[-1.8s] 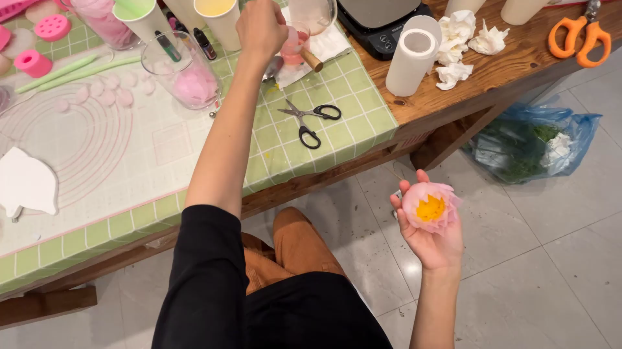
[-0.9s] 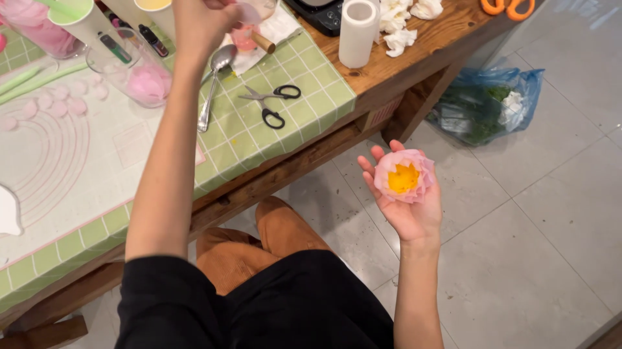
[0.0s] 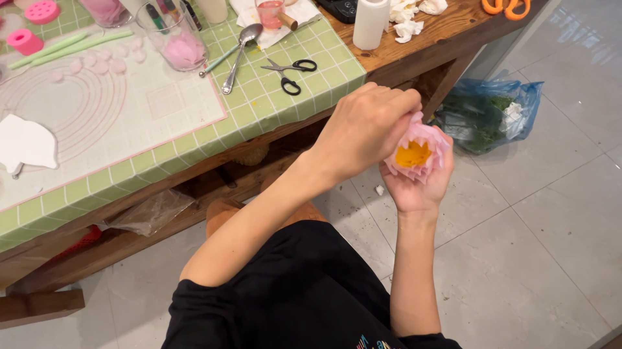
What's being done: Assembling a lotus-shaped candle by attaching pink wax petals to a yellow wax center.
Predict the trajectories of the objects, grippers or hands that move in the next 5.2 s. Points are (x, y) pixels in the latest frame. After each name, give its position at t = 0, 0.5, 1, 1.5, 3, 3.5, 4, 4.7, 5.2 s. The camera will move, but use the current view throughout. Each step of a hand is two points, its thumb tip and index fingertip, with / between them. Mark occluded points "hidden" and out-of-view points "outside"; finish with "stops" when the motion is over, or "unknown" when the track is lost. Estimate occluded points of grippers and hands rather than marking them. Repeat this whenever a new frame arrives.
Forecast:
pink lotus candle with yellow center: (416, 152) (403, 142) (393, 137) (366, 136) (362, 137) (363, 136) (362, 136) (373, 135) (368, 136)
left hand: (412, 116)/(409, 113) (397, 109)/(399, 106) (382, 109)/(384, 104) (350, 110)/(350, 105) (344, 111)/(345, 110) (345, 111)/(347, 111) (347, 107)/(348, 106) (336, 106)/(347, 99) (348, 126)/(349, 114)
right hand: (442, 130)/(420, 123) (428, 129)/(405, 118) (416, 122)/(392, 112) (384, 118)/(361, 109) (378, 120)/(358, 113) (380, 121)/(358, 112) (383, 120)/(360, 112) (388, 122)/(367, 114) (383, 125)/(364, 115)

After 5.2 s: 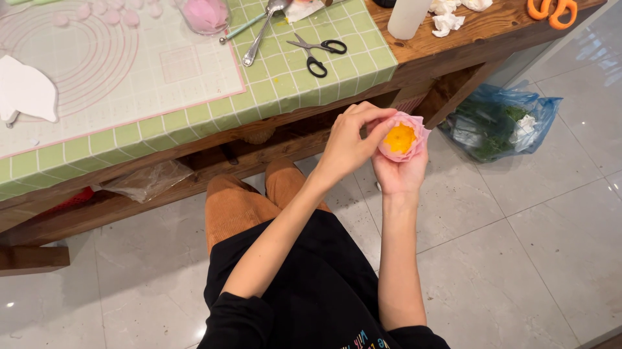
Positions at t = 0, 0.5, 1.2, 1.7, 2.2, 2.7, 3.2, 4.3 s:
pink lotus candle with yellow center: (401, 138) (401, 140) (400, 131) (391, 135) (397, 140) (388, 133) (384, 126) (393, 119)
left hand: (391, 126)/(392, 112) (391, 126)/(392, 114) (394, 137)/(397, 105) (393, 121)/(400, 102) (381, 100)/(388, 81) outside (209, 5)/outside outside
right hand: (419, 127)/(402, 114) (419, 130)/(402, 116) (422, 127)/(398, 111) (417, 123)/(393, 109) (411, 127)/(402, 114) (404, 120)/(400, 107) (396, 114)/(390, 97) (404, 102)/(389, 90)

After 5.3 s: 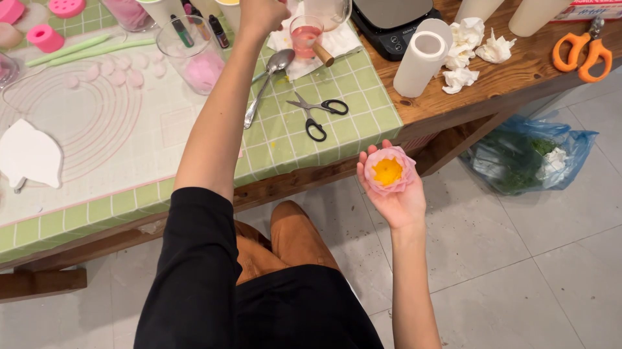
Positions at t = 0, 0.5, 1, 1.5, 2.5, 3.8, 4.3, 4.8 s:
pink lotus candle with yellow center: (389, 171) (394, 179) (401, 179) (401, 194) (394, 199) stops
pink wax petal: (293, 35) (303, 35) (306, 37) (328, 71) (399, 184) (392, 182) hidden hidden
left hand: (286, 13)/(282, 14) (291, 19)/(294, 14) (296, 21)/(300, 16) (316, 15)/(320, 8) (391, 173)/(397, 173) (399, 171)/(403, 172) (416, 180)/(411, 175) (419, 161)/(419, 162)
right hand: (402, 154)/(387, 144) (406, 163)/(392, 150) (418, 161)/(400, 150) (422, 167)/(414, 164) (415, 185)/(397, 171) (412, 186)/(397, 170) (413, 184)/(402, 173) (413, 184)/(402, 165)

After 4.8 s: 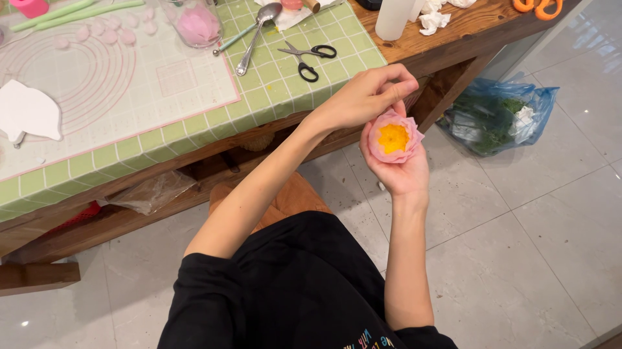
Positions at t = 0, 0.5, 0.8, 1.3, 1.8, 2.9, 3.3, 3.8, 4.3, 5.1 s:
pink lotus candle with yellow center: (394, 138) (398, 139) (398, 138) (397, 140) (400, 137) (401, 139) (384, 147) (379, 143) (379, 146) (381, 148)
left hand: (413, 85)/(412, 92) (399, 104)/(409, 87) (400, 107)/(410, 94) (395, 111)/(404, 101) (382, 99)/(388, 95) (396, 136)/(403, 111) (368, 144)/(393, 129) (376, 120)/(384, 111) (387, 102)/(399, 100) (404, 120)/(400, 96)
right hand: (407, 120)/(396, 103) (411, 121)/(399, 113) (409, 125)/(399, 114) (408, 127)/(397, 117) (414, 123)/(397, 112) (428, 124)/(407, 106) (414, 127)/(395, 121) (415, 127)/(395, 120) (413, 127)/(396, 113) (419, 128)/(397, 108)

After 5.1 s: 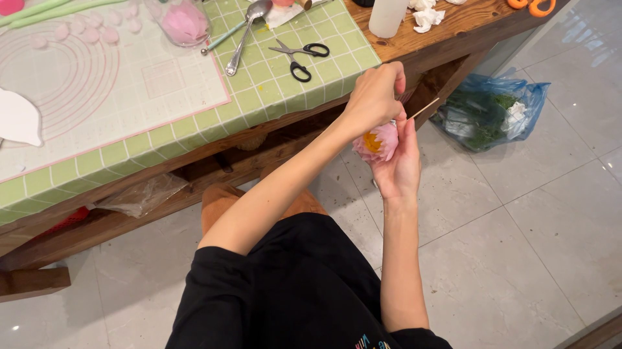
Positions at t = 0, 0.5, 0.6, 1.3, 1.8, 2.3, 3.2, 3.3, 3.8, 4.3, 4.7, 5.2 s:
pink lotus candle with yellow center: (376, 142) (378, 143) (382, 146) (396, 134) (398, 135) (388, 134) (382, 118) (382, 119) (377, 119) (374, 123) (380, 118) (382, 114)
left hand: (399, 114)/(394, 89) (375, 66)/(382, 55) (340, 35)/(348, 26) (375, 86)/(376, 85) (346, 59)/(351, 54) outside (189, 11)/(194, 7) (186, 2)/outside outside outside outside outside
right hand: (414, 121)/(392, 102) (413, 122)/(397, 107) (402, 123)/(395, 111) (408, 122)/(396, 106) (409, 119)/(395, 107) (395, 119)/(386, 107) (387, 103)/(377, 94) (384, 104)/(374, 95) (381, 104)/(369, 93) (381, 112)/(372, 95) (387, 104)/(376, 91) (392, 98)/(375, 87)

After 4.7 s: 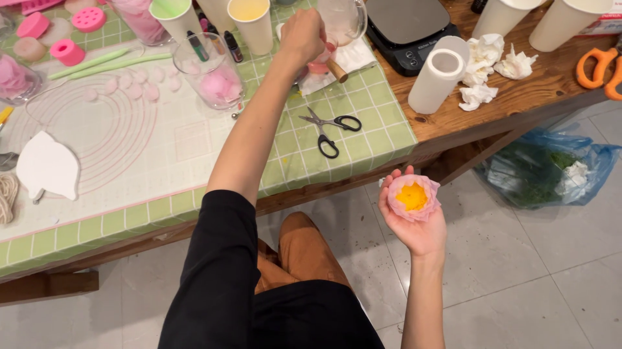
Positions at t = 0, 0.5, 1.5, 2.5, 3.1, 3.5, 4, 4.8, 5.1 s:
pink lotus candle with yellow center: (413, 197) (415, 200) (423, 262) (416, 238) (410, 227) (409, 226) (406, 226) (402, 237) (400, 240)
pink wax petal: (324, 54) (316, 51) (436, 260) hidden hidden hidden hidden hidden hidden
left hand: (318, 44)/(321, 40) (314, 37)/(314, 31) (433, 262)/(443, 253) (426, 242)/(428, 235) (423, 227)/(421, 221) (419, 224)/(420, 217) (413, 220)/(409, 217) (402, 220)/(405, 218) (399, 227)/(406, 224)
right hand: (423, 182)/(412, 169) (429, 183)/(412, 170) (458, 232)/(433, 224) (436, 219)/(422, 209) (425, 213)/(413, 201) (419, 213)/(410, 201) (418, 213)/(407, 202) (425, 219)/(404, 207) (430, 226)/(407, 216)

